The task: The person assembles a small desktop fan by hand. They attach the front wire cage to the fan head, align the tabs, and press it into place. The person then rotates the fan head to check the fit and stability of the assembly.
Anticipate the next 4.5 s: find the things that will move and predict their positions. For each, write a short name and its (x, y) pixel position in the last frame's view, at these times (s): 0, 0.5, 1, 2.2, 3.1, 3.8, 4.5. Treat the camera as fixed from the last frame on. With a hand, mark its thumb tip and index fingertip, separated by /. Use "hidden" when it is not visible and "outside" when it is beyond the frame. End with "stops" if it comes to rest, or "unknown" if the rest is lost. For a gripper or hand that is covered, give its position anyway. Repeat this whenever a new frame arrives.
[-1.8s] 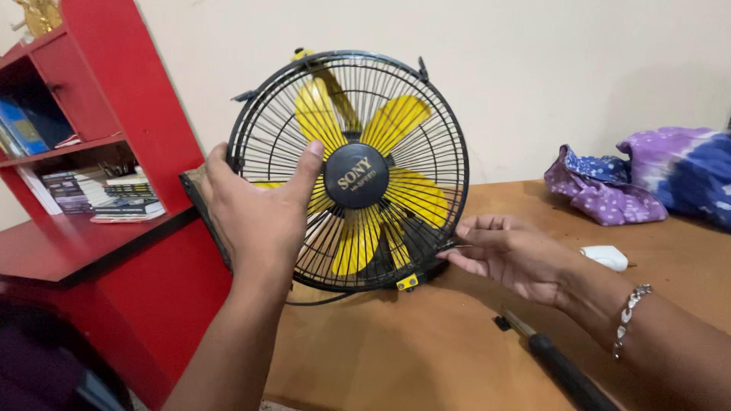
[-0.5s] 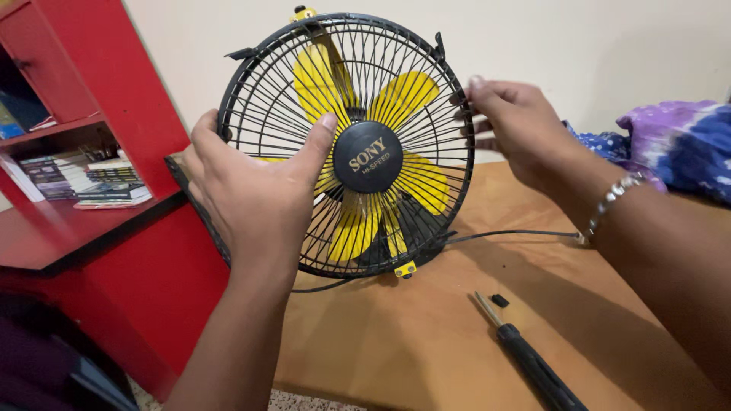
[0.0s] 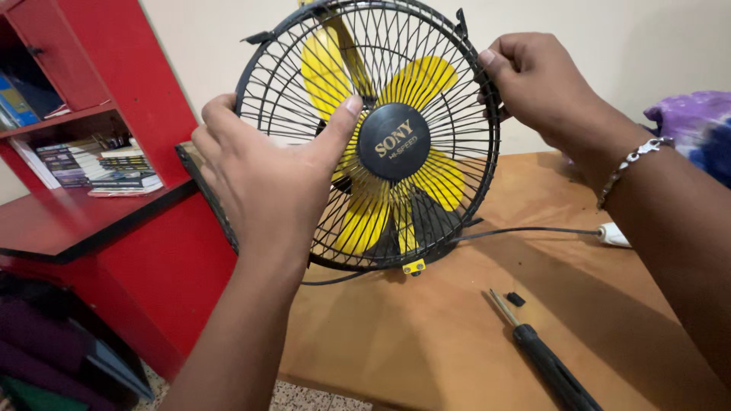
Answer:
black front wire cage with Sony badge: (393, 142) (384, 147) (389, 151) (388, 152) (395, 154) (388, 149) (383, 159)
left hand: (350, 107)/(227, 97) (340, 116)/(235, 104) (344, 121)/(231, 100) (342, 121)/(241, 104) (247, 58)/(271, 74) (239, 65)/(257, 72) (239, 70)/(256, 74)
right hand: (479, 58)/(478, 83) (479, 61)/(473, 54) (475, 54)/(463, 19) (469, 36)/(463, 41) (451, 23)/(450, 29) (467, 12)/(468, 16) (466, 32)/(452, 22)

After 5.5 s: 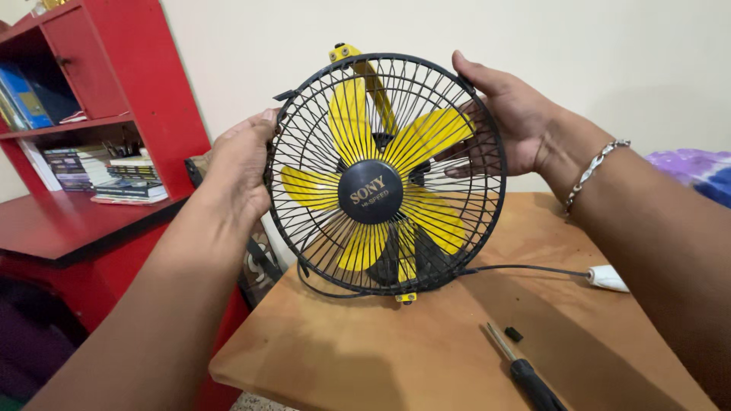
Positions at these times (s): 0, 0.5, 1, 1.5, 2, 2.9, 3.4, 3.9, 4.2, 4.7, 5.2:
small desk fan with yellow blades: (383, 183) (381, 190) (388, 186) (385, 188) (388, 186) (388, 187) (390, 177) (404, 174) (397, 172) (370, 162) (362, 168)
black front wire cage with Sony badge: (370, 191) (365, 204) (373, 199) (370, 200) (375, 198) (382, 202) (384, 186) (421, 183) (415, 188) (399, 164) (403, 170)
left hand: (273, 109)/(294, 109) (268, 119)/(289, 117) (263, 105)/(286, 103) (268, 95)/(297, 108) (341, 91)/(303, 103) (357, 86)/(324, 113) (255, 121)/(288, 122) (281, 132)/(293, 139) (263, 179)/(282, 161) (329, 200)/(257, 152) (228, 166)/(279, 141)
right hand: (458, 52)/(424, 125) (449, 59)/(434, 118) (483, 54)/(440, 111) (471, 66)/(439, 114) (464, 34)/(433, 121) (455, 41)/(433, 117) (392, 39)/(403, 67) (418, 20)/(423, 69) (418, 26)/(430, 73) (379, 1)/(400, 2) (274, 73)/(281, 64)

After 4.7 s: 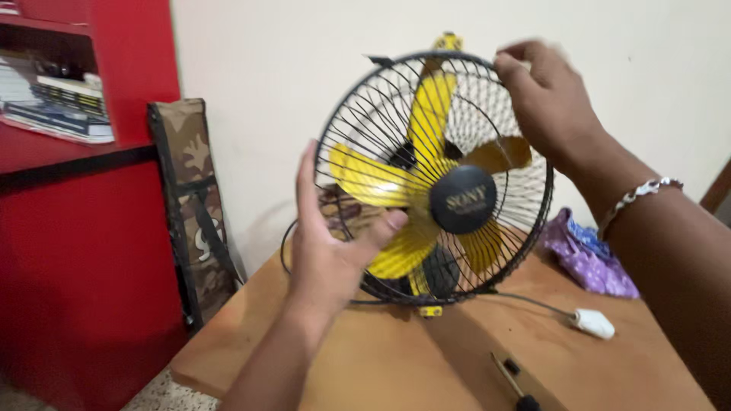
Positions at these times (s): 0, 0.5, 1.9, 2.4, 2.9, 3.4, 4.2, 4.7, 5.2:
small desk fan with yellow blades: (432, 188) (421, 192) (402, 197) (420, 190) (428, 195) (427, 197) (426, 202) (436, 193) (426, 187)
black front wire cage with Sony badge: (461, 199) (465, 205) (448, 204) (469, 202) (465, 208) (464, 209) (475, 219) (484, 206) (468, 194)
left hand: (403, 218)/(316, 146) (285, 152)/(327, 139) (314, 132)/(359, 158) (299, 65)/(376, 140) (372, 30)/(387, 115) (385, 37)/(386, 98) (365, 45)/(393, 136) (417, 209)/(334, 129) (428, 220)/(330, 165)
right hand: (491, 47)/(489, 50) (368, 75)/(369, 67) (373, 100)/(368, 78) (446, 53)/(449, 73) (451, 59)/(456, 72) (446, 62)/(452, 73) (454, 59)/(462, 88) (466, 51)/(472, 74) (448, 42)/(455, 46)

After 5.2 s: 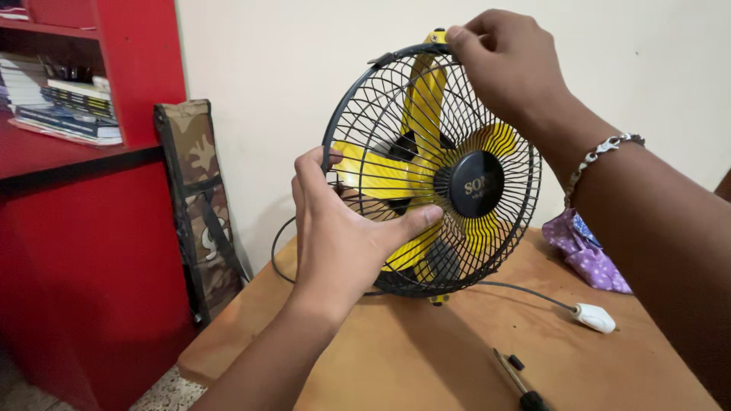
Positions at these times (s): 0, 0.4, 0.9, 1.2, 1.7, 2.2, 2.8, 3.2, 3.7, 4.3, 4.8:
small desk fan with yellow blades: (432, 177) (429, 175) (431, 180) (432, 180) (434, 185) (425, 180) (415, 188) (417, 185) (422, 184) (422, 182) (431, 182)
black front wire cage with Sony badge: (475, 184) (472, 180) (472, 184) (472, 183) (469, 190) (459, 189) (451, 193) (452, 193) (465, 198) stops
left hand: (434, 211)/(332, 154) (432, 204)/(336, 143) (426, 210)/(299, 131) (316, 117)/(332, 117) (329, 104)/(338, 104) (336, 88)/(337, 99) (336, 87)/(337, 101) (337, 93)/(344, 103) (332, 97)/(343, 113) (323, 89)/(346, 113) (320, 91)/(336, 108)
right hand: (455, 25)/(463, 30) (376, 52)/(382, 44) (373, 40)/(380, 38) (377, 41)/(385, 43) (365, 52)/(374, 49) (360, 56)/(370, 44) (340, 176)/(358, 59) (355, 99)/(356, 62) (368, 63)/(384, 71) unknown

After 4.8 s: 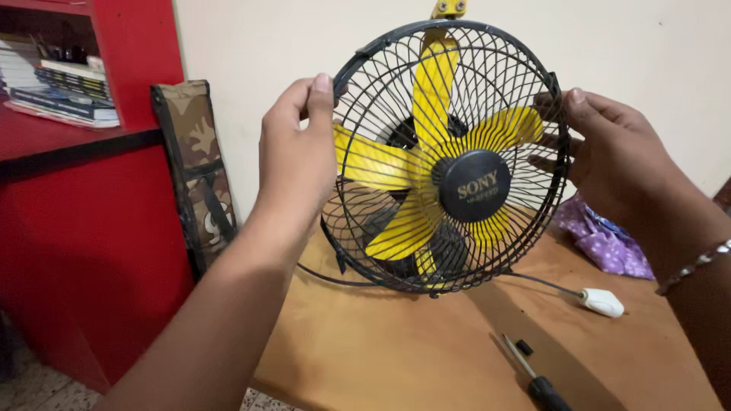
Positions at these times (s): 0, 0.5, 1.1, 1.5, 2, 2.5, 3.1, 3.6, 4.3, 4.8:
small desk fan with yellow blades: (440, 171) (435, 178) (437, 180) (434, 177) (435, 175) (448, 184) (438, 174) (436, 174) (445, 174) (435, 166)
black front wire cage with Sony badge: (474, 185) (455, 159) (459, 152) (456, 154) (460, 153) (473, 166) (449, 158) (439, 167) (453, 168) (447, 167)
black power cord with white plug: (525, 276) (525, 276) (525, 276) (364, 272) (311, 245) (275, 268) stops
left hand: (323, 77)/(340, 95) (326, 65)/(334, 102) (360, 231)/(335, 217) (332, 270)/(334, 270) (279, 261)/(300, 244) (392, 263)/(344, 204) (388, 200)/(321, 180) (374, 218)/(316, 190) (386, 213)/(328, 187) (388, 211)/(326, 188)
right hand: (570, 94)/(533, 105) (532, 166)/(527, 139) (537, 156)/(525, 143) (540, 160)/(527, 147) (541, 159)/(526, 148) (553, 167)/(528, 163) (505, 250)/(486, 259) (501, 257)/(492, 257) (593, 130)/(567, 127) (527, 64)/(523, 84)

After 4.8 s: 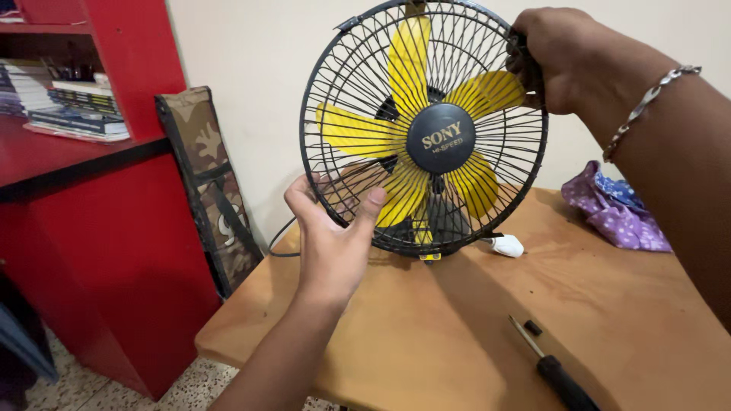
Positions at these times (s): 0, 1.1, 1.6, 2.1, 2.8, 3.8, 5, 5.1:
black front wire cage with Sony badge: (441, 138) (444, 126) (455, 121) (478, 123) (445, 131) (427, 102) (335, 97) (338, 100)
left hand: (381, 187)/(320, 170) (380, 159)/(315, 114) (367, 156)/(305, 126) (389, 150)/(330, 118) (353, 172)/(302, 147) (339, 112)/(314, 105) (281, 146)/(304, 151) (281, 146)/(299, 154)
right hand: (520, 23)/(516, 44) (545, 99)/(544, 96) (558, 98)/(554, 95) (574, 105)/(566, 102) (548, 92)/(553, 66) (561, 77)/(555, 63) (510, 153)/(487, 172) (504, 169)/(478, 180)

